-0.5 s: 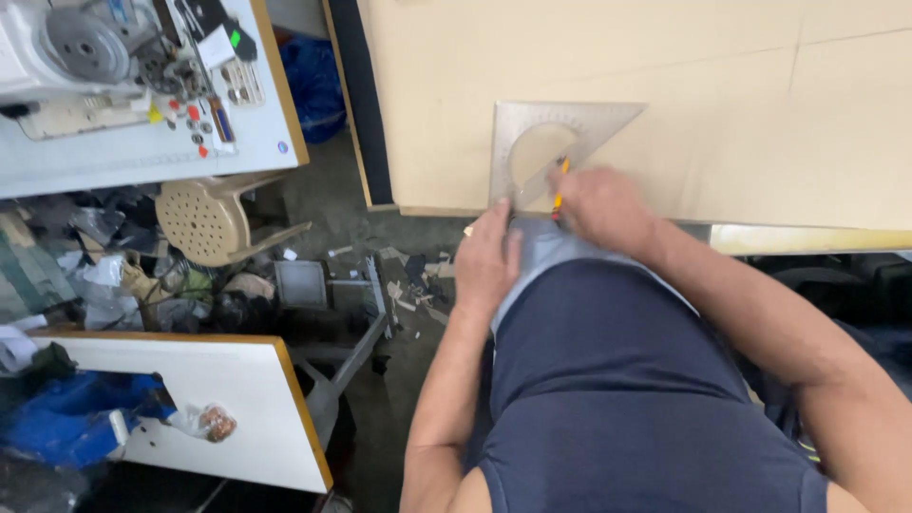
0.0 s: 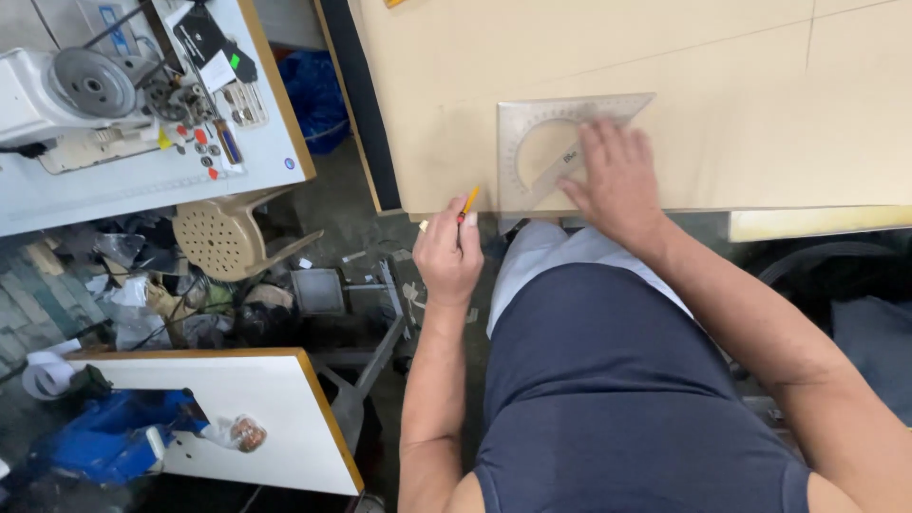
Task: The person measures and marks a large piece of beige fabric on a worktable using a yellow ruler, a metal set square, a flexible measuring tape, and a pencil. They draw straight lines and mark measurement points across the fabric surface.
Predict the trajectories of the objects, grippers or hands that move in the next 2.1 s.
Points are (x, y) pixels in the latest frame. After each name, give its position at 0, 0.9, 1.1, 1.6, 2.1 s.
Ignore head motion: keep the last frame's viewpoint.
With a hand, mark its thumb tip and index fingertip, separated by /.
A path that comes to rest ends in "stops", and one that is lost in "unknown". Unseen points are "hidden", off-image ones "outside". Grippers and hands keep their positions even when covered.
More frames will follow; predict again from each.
clear triangular set square: (553, 143) (528, 131) (530, 131) stops
yellow pencil: (467, 205) (480, 167) stops
left hand: (472, 213)/(468, 198) (497, 183)/(494, 167) (495, 184)/(494, 168) (499, 184)/(497, 166) (503, 180)/(497, 166)
right hand: (558, 181)/(583, 128) (536, 161)/(572, 95) (537, 161)/(572, 95) (543, 161)/(575, 91) (540, 166)/(577, 89)

